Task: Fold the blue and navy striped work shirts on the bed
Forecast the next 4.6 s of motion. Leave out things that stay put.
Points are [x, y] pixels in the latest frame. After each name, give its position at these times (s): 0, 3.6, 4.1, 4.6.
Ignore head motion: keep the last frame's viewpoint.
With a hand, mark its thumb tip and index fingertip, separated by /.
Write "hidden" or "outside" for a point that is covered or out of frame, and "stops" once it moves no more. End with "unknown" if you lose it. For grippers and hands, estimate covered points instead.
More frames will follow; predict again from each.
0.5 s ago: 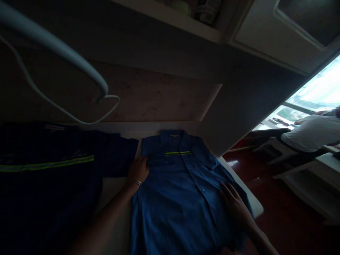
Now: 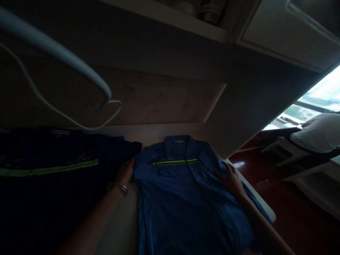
blue short-sleeved work shirt with neon stripe: [189, 195] outside [27, 208] [13, 218]
right hand: [216, 172]/[222, 163] [94, 162]/[75, 144] [101, 150]/[93, 136] [121, 155]/[119, 151]

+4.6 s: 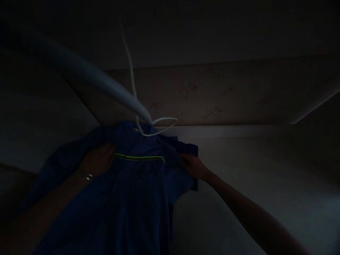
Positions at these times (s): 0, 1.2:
blue short-sleeved work shirt with neon stripe: [117, 198] [112, 204]
left hand: [111, 151]/[113, 145] [106, 249]/[119, 230]
right hand: [182, 159]/[178, 153] [287, 252]/[276, 228]

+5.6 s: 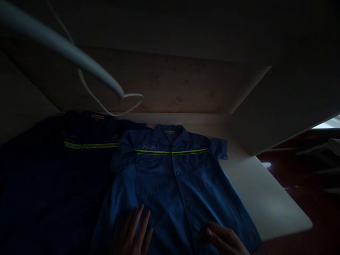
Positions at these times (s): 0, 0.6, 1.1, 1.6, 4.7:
blue short-sleeved work shirt with neon stripe: [176, 193] [173, 193] [170, 190] [170, 187] [174, 185]
left hand: [144, 230]/[148, 213] [137, 172]/[132, 161] [98, 163]/[98, 157] [101, 159]/[102, 158] [144, 161]/[139, 150]

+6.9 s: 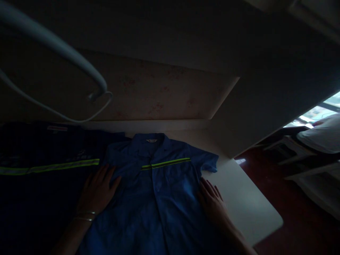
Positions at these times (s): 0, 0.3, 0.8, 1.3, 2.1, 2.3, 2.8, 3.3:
blue short-sleeved work shirt with neon stripe: [157, 197] [157, 199] [158, 199] [158, 202] [155, 205] stops
left hand: [119, 179]/[114, 167] [119, 178]/[114, 167] [119, 178]/[115, 167] [119, 177]/[114, 167] [118, 177]/[115, 167] [119, 177]/[115, 167] [118, 177]/[115, 167] [104, 157]/[103, 156]
right hand: [199, 190]/[198, 179] [204, 187]/[204, 178] [207, 152]/[207, 147] [213, 157]/[213, 157] [188, 164]/[187, 157] [180, 178]/[179, 170] [188, 188]/[186, 179] [186, 144]/[186, 143]

